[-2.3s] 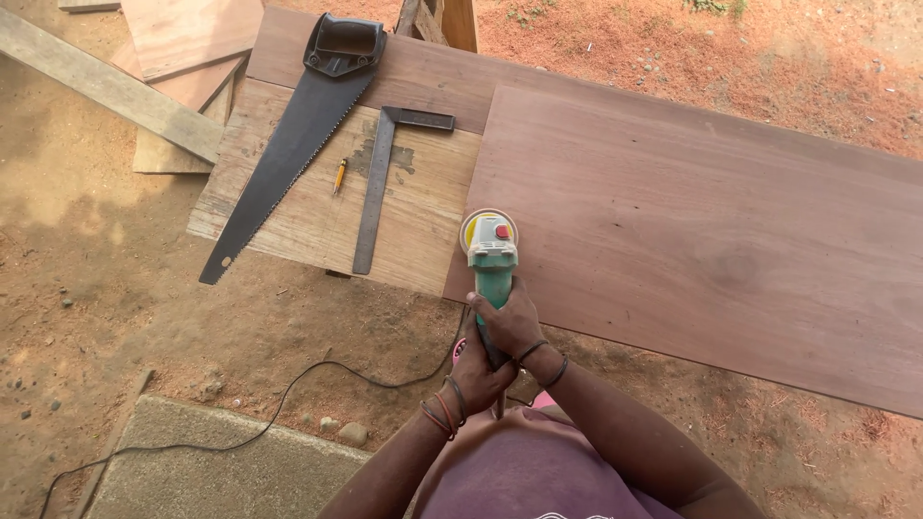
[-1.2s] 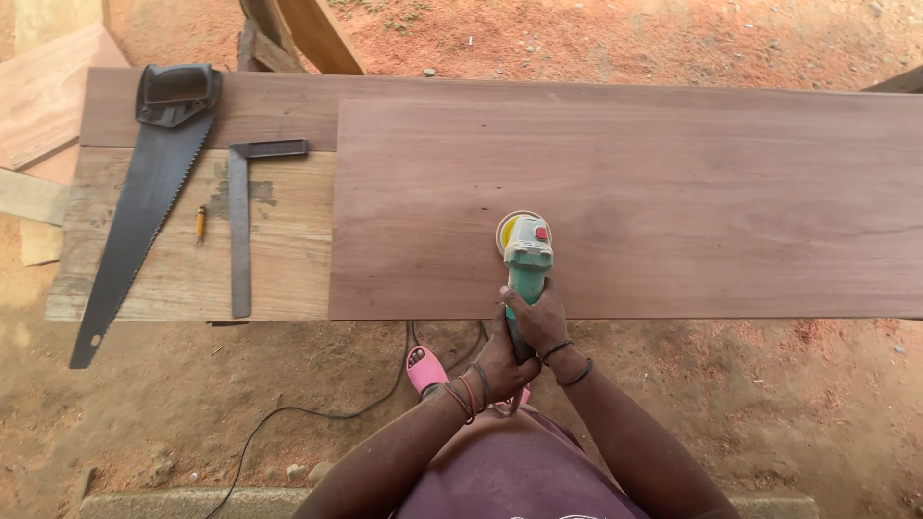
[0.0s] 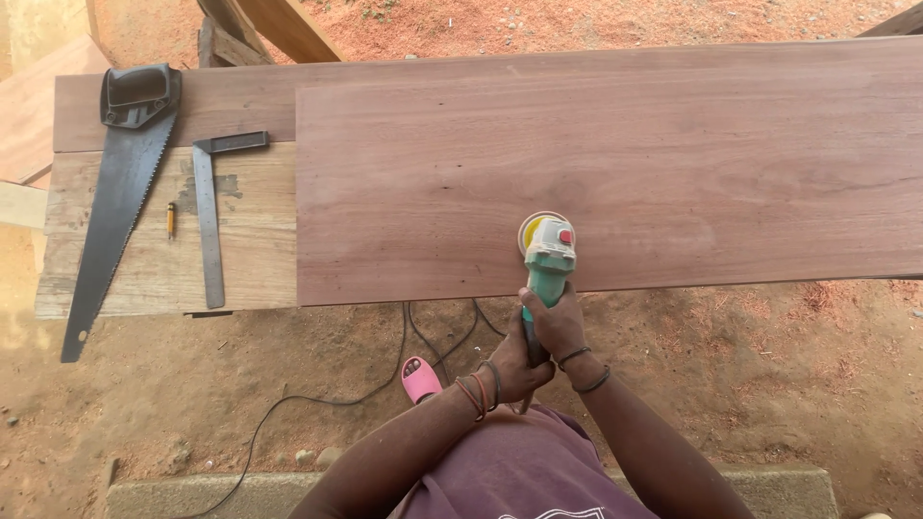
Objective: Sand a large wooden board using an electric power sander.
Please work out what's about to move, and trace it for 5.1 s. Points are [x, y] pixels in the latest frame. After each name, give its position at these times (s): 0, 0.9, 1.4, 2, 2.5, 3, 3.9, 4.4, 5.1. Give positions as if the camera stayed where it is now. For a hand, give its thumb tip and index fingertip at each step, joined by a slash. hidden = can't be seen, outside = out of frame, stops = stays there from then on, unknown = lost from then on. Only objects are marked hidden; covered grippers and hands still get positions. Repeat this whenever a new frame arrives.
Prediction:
green electric disc sander: [549, 262] [414, 277] [348, 277] [357, 276] [432, 272] [586, 271] [795, 270] [717, 255] [475, 252]
left hand: [546, 368]/[515, 301] [429, 373]/[400, 322] [387, 370]/[337, 324] [395, 371]/[348, 325] [454, 371]/[413, 319] [587, 374]/[549, 311] [764, 361]/[737, 291] [715, 352]/[671, 281] [505, 352]/[462, 296]
right hand: [526, 289]/[547, 282] [391, 312]/[420, 295] [335, 314]/[369, 290] [342, 314]/[375, 291] [415, 309]/[443, 290] [564, 301]/[581, 290] [767, 284]/[765, 284] [692, 274]/[696, 272] [457, 286]/[483, 272]

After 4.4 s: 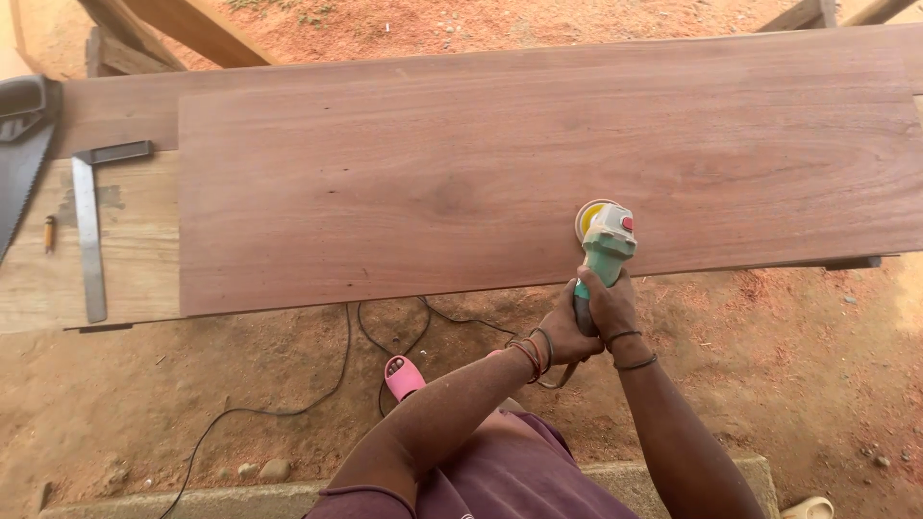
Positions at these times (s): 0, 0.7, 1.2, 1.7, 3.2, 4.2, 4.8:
green electric disc sander: [607, 248] [366, 255] [221, 283] [328, 266] [716, 245] [418, 240] [323, 244]
left hand: [602, 344]/[569, 275] [394, 354]/[359, 299] [280, 358]/[258, 332] [375, 349]/[344, 313] [702, 336]/[668, 272] [455, 330]/[428, 292] [372, 327]/[350, 298]
right hand: [584, 267]/[594, 265] [348, 290]/[381, 274] [209, 326]/[253, 295] [313, 306]/[349, 279] [688, 260]/[691, 261] [405, 273]/[433, 258] [310, 287]/[348, 265]

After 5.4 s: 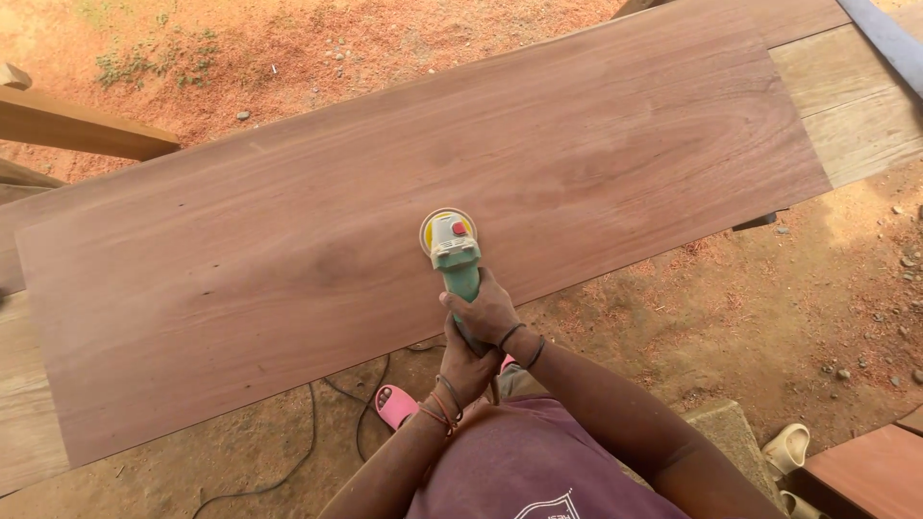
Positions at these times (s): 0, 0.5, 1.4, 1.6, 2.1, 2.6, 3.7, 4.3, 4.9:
green electric disc sander: [456, 257] [608, 215] [463, 250] [523, 241] [595, 254] [380, 313] [587, 273] [371, 352] [128, 425]
left hand: [502, 345]/[462, 304] [627, 307]/[586, 258] [519, 326]/[486, 301] [568, 323]/[527, 289] [619, 354]/[574, 298] [447, 390]/[414, 363] [604, 378]/[563, 317] [412, 453]/[379, 403] [200, 504]/[183, 473]
right hand: [445, 299]/[468, 278] [589, 245]/[603, 236] [462, 289]/[480, 266] [515, 278]/[533, 261] [577, 286]/[595, 276] [377, 356]/[405, 325] [568, 306]/[584, 297] [359, 397]/[391, 367] [118, 479]/[169, 433]

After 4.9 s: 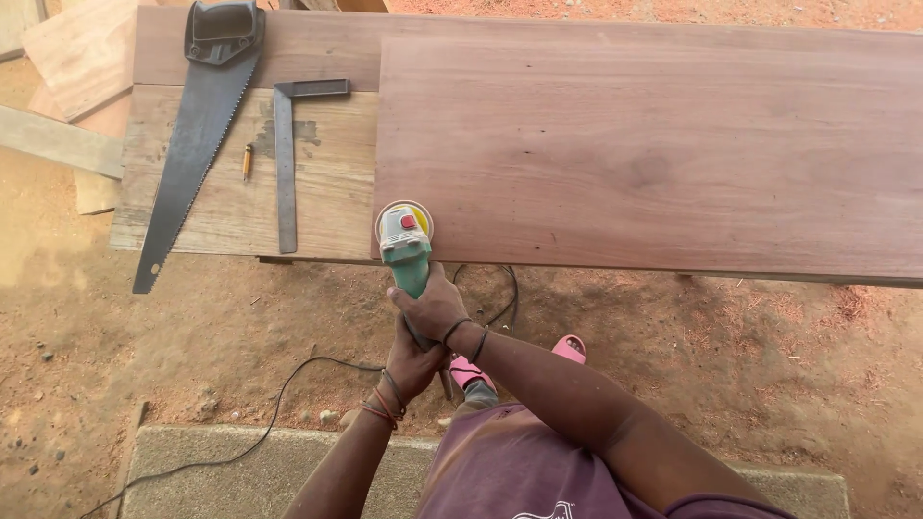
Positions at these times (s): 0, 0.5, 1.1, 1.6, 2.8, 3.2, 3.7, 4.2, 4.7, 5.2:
green electric disc sander: [407, 251] [549, 258] [740, 268] [750, 272] [438, 255] [453, 255] [424, 258] [420, 246] [436, 240] [472, 236]
left hand: [451, 339]/[431, 310] [575, 357]/[538, 307] [732, 373]/[689, 304] [728, 374]/[696, 306] [474, 350]/[417, 299] [476, 356]/[426, 296] [461, 353]/[408, 303] [459, 342]/[405, 291] [470, 338]/[420, 285] [497, 335]/[446, 278]
right hand: [397, 291]/[428, 273] [531, 295]/[555, 279] [711, 295]/[721, 291] [720, 298]/[723, 288] [424, 296]/[441, 275] [434, 294]/[453, 277] [409, 300]/[428, 277] [406, 285]/[428, 263] [420, 279]/[442, 262] [452, 274]/[472, 259]

